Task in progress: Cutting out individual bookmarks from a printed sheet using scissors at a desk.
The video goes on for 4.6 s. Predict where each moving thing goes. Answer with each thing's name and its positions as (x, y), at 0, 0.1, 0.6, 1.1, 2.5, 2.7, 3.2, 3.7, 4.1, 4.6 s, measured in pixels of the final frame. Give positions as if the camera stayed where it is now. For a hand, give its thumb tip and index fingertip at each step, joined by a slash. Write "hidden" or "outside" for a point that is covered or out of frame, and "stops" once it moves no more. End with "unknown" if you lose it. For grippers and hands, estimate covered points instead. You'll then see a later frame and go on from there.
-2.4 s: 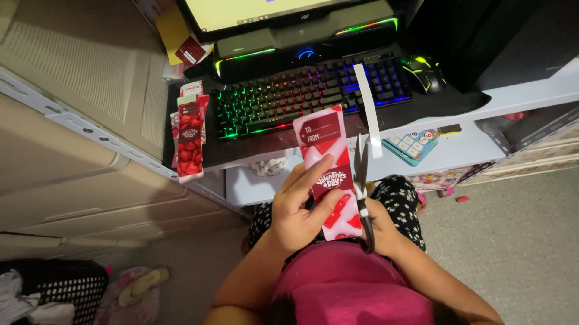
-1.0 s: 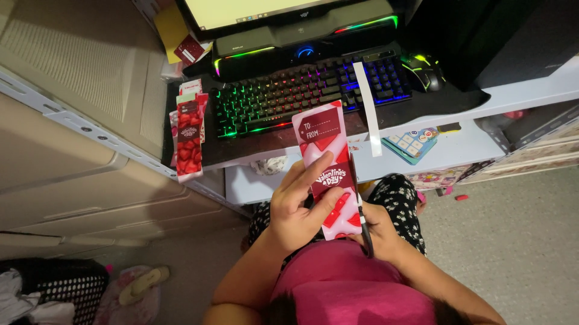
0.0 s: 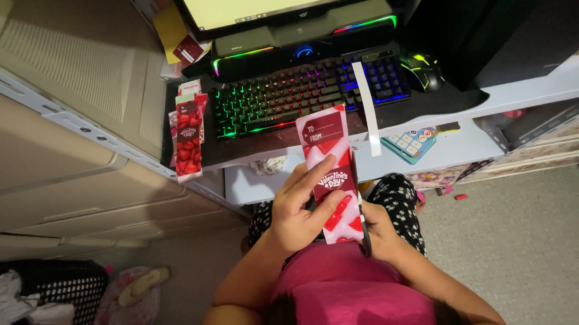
pink Valentine's Day bookmark with to/from tag: (333, 176) (334, 177) (333, 179) (332, 182) (337, 192) (336, 192) (338, 197) stops
black and white scissors: (361, 204) (361, 204) (361, 205) (360, 201) (362, 198) (361, 196) (363, 197) stops
left hand: (342, 192)/(333, 160) (342, 193)/(334, 162) (342, 194)/(332, 159) (342, 197)/(334, 163) (345, 197)/(338, 165) (343, 198)/(336, 167) (345, 202)/(341, 171) (346, 200)/(340, 168) (348, 202)/(344, 171) (347, 202)/(345, 171)
right hand: (343, 229)/(345, 223) (342, 229)/(343, 222) (341, 236)/(343, 224) (341, 224)/(342, 219) stops

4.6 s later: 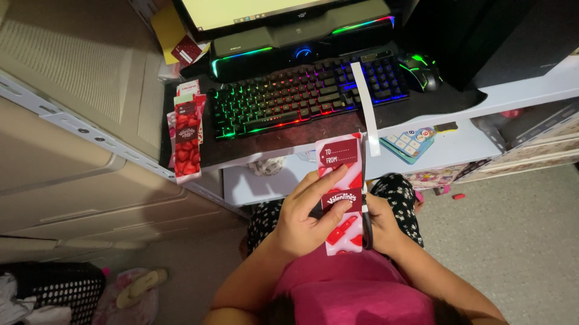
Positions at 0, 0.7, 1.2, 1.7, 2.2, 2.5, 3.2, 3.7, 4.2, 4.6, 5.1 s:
pink Valentine's Day bookmark with to/from tag: (341, 195) (334, 199) (342, 206) (342, 207) (341, 208) (343, 208) (342, 208) (339, 207) (327, 206) (320, 207) (328, 214)
black and white scissors: (365, 191) (369, 187) (373, 185) (372, 184) (373, 185) (374, 184) (373, 182) (373, 182) (372, 185) (373, 185) (422, 152)
left hand: (348, 201)/(346, 169) (340, 199)/(343, 170) (348, 208)/(357, 177) (348, 207)/(358, 177) (349, 208)/(357, 177) (350, 207)/(359, 177) (349, 207)/(359, 177) (346, 206)/(355, 177) (331, 207)/(345, 181) (324, 205)/(340, 181) (332, 211)/(353, 191)
right hand: (344, 220)/(343, 213) (352, 216)/(356, 217) (353, 211)/(351, 208) (352, 210)/(348, 206) (350, 211)/(348, 207) (351, 209)/(355, 208) (356, 207)/(348, 202) (355, 208)/(357, 207) (360, 214)/(356, 210) (363, 214)/(362, 214) (369, 184)/(370, 172)

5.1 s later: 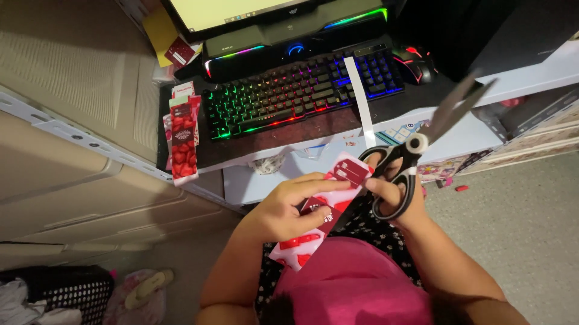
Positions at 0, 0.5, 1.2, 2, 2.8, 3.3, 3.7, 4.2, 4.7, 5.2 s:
pink Valentine's Day bookmark with to/from tag: (321, 212) (321, 216) (335, 215) (336, 214) (325, 215) (322, 215) (321, 215) (319, 215) (316, 217) (312, 200)
black and white scissors: (416, 146) (363, 181) (365, 190) (364, 187) (364, 186) (367, 186) (368, 186) (368, 186) (367, 187) (395, 149)
left hand: (326, 208)/(345, 187) (327, 194)/(332, 170) (343, 193)/(351, 171) (339, 192)/(347, 169) (332, 191)/(342, 170) (331, 193)/(349, 171) (330, 191)/(350, 170) (329, 191)/(348, 171) (327, 191)/(347, 171) (322, 177)/(334, 148)
right hand: (364, 180)/(364, 168) (341, 214)/(342, 207) (343, 217)/(337, 207) (338, 213)/(337, 205) (347, 216)/(356, 214) (358, 222)/(359, 219) (359, 221)/(362, 217) (358, 220)/(364, 216) (358, 219)/(365, 215) (372, 180)/(370, 177)

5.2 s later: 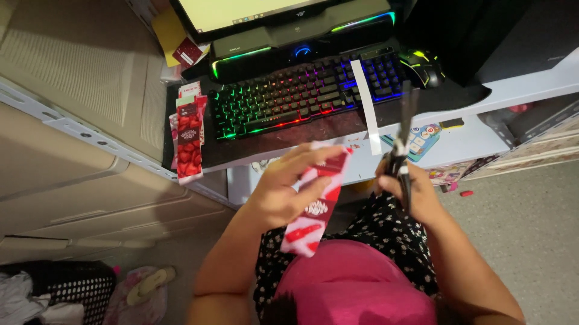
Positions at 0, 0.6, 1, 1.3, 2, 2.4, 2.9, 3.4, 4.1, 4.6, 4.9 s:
pink Valentine's Day bookmark with to/from tag: (317, 201) (217, 167) (218, 109) (209, 128) (196, 139) (193, 136) (196, 117) (196, 117) hidden hidden hidden
black and white scissors: (401, 152) (414, 123) (466, 66) (488, 67) (445, 67) (461, 79) (504, 127) (435, 109) (380, 132) (369, 137) (347, 156)
white paper strip: (368, 106) (382, 99) (454, 57) (443, 63) (427, 65) (433, 63) (436, 67) stops
dark red rose bookmark: (187, 53) (187, 53) (187, 53) (187, 53) (187, 53) (187, 53) (156, 33) (122, 49) (137, 110) (146, 109) (146, 104)
stack of Valentine's bookmarks: (188, 135) (188, 135) (188, 135) (188, 135) (188, 135) (188, 135) (188, 135) (188, 135) (188, 135) (139, 106) (140, 102)
left hand: (328, 178)/(341, 150) (203, 156)/(164, 131) (205, 92)/(187, 63) (215, 114)/(187, 104) (194, 127)/(175, 123) (195, 123)/(179, 118) (181, 52)/(171, 44) (171, 106)/(159, 86) (198, 136)/(167, 130) (200, 132)/(166, 122) (195, 128)/(188, 121)
right hand: (377, 182)/(375, 179) (392, 139)/(407, 134) (476, 103)/(490, 76) (483, 102)/(491, 84) (451, 96)/(466, 83) (460, 94)/(475, 99) (496, 128)/(506, 135) (431, 117)/(445, 116) (389, 146)/(395, 140) (379, 155)/(385, 149) (367, 179)/(376, 169)

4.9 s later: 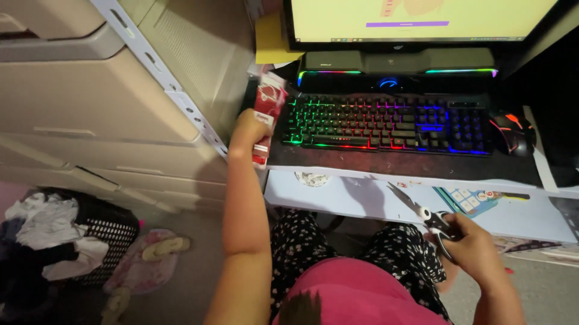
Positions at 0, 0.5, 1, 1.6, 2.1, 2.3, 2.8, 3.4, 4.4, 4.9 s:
black and white scissors: (426, 216) (378, 215) (355, 187) (286, 104) stops
dark red rose bookmark: (264, 118) (252, 104) (304, 106) (357, 111) (407, 127) (419, 136) (416, 145) (418, 155) (414, 157) (417, 163)
stack of Valentine's bookmarks: (266, 118) (252, 93) (305, 90) (360, 99) (418, 112) (433, 119) (421, 138) (420, 148) (418, 155) (423, 161)
left hand: (271, 135)/(266, 125) (261, 110)/(255, 96) (311, 125)/(307, 100) (347, 125)/(351, 119) (371, 137)/(374, 126) (329, 154)/(356, 157) (365, 169)/(363, 157) (380, 181)/(379, 170) (390, 197)/(370, 164) (391, 208)/(384, 179)
right hand: (426, 237)/(437, 229) (390, 238)/(388, 227) (312, 124)/(309, 129) (399, 61)/(340, 72) (403, 93)/(396, 78) (404, 106)/(402, 87) (388, 136)/(377, 109) (396, 141)/(382, 113) (482, 121)/(444, 86) (471, 132)/(440, 84)

